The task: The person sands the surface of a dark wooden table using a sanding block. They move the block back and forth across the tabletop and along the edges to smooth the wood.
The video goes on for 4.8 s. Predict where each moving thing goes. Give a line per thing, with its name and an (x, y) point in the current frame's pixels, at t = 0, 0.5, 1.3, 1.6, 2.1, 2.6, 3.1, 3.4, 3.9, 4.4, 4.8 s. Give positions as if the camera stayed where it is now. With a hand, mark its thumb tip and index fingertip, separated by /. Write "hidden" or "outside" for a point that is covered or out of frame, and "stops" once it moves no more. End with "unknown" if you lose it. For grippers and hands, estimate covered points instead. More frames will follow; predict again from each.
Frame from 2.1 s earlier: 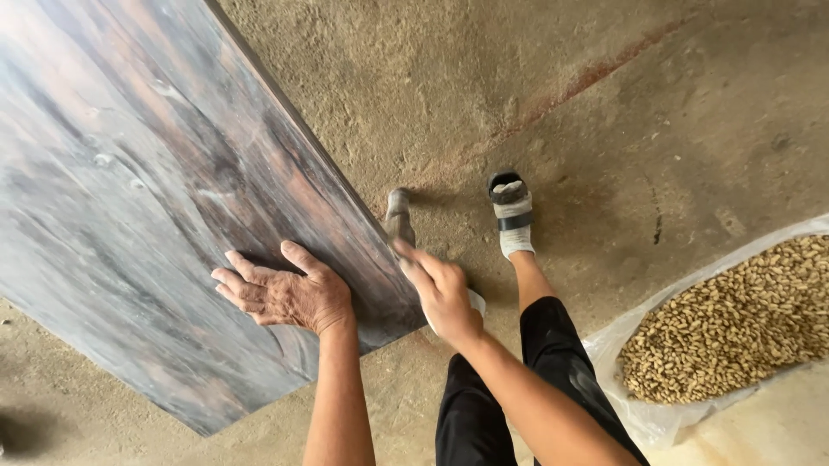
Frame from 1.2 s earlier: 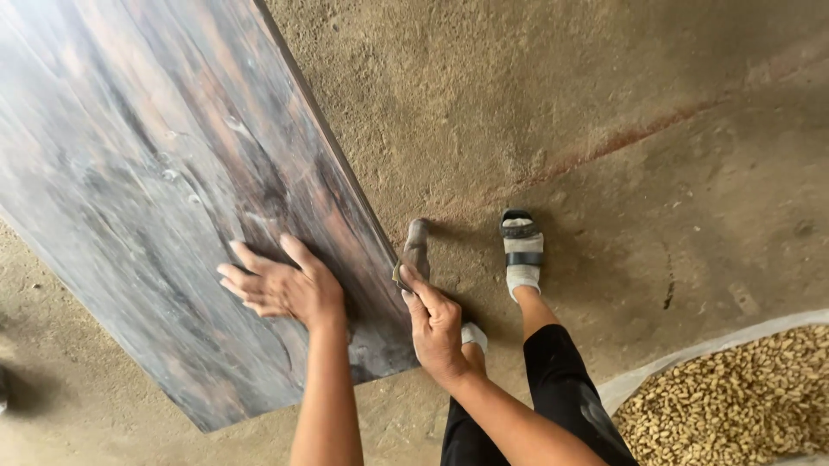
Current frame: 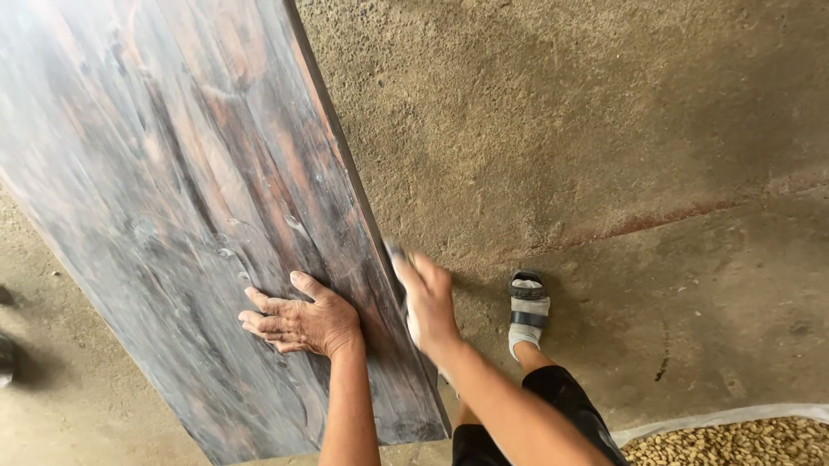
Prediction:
gray sanding block: (399, 271) (382, 225) (431, 375) (405, 313) (417, 353) (438, 443) outside (430, 445) (436, 450) (409, 461) (408, 465)
left hand: (292, 272)/(245, 291) (293, 274)/(245, 292) (294, 270)/(245, 291) (318, 270)/(264, 265) (360, 276)/(300, 255) (357, 271)/(298, 252) (360, 270)/(302, 250) (362, 286)/(301, 259) (365, 420)/(345, 387) (368, 420)/(350, 390) (372, 419)/(353, 388)
right hand: (396, 258)/(388, 265) (383, 222)/(374, 231) (427, 359)/(419, 345) (405, 319)/(402, 298) (421, 368)/(419, 347) (454, 436)/(449, 425) outside/(420, 455) (430, 446)/(421, 435) (428, 455)/(421, 442) (415, 461)/(422, 446) (417, 462)/(415, 452)

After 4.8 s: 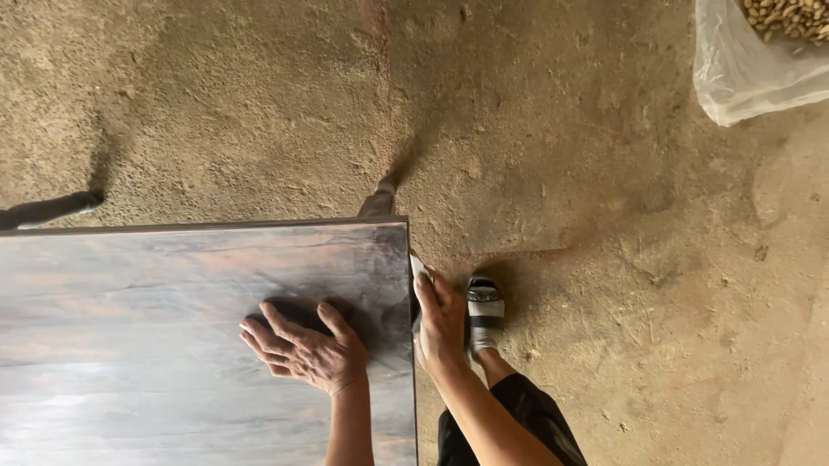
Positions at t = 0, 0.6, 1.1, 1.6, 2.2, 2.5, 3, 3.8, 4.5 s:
gray sanding block: (420, 282) (413, 230) (416, 276) (419, 336) (421, 412) (417, 370) (419, 416) (417, 439) (414, 443)
right hand: (419, 270)/(409, 268) (416, 244)/(409, 255) (418, 279)/(405, 290) (419, 336)/(408, 334) (422, 401)/(417, 387) (420, 377)/(417, 358) (419, 438)/(417, 416) (417, 463)/(418, 439) (414, 462)/(415, 441)

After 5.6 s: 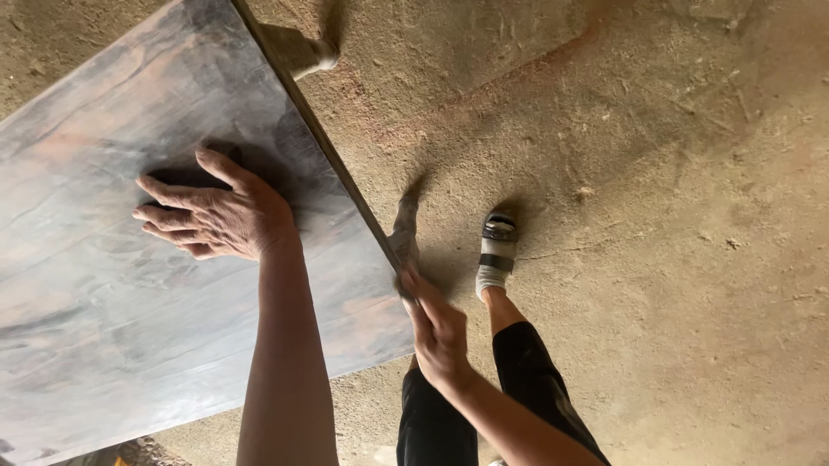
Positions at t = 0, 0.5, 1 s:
gray sanding block: (405, 287) (457, 360) (432, 301)
left hand: (201, 149)/(135, 181) (240, 184)/(168, 190) (290, 283)/(230, 274)
right hand: (409, 299)/(403, 277) (466, 351)/(455, 347) (437, 298)/(438, 313)

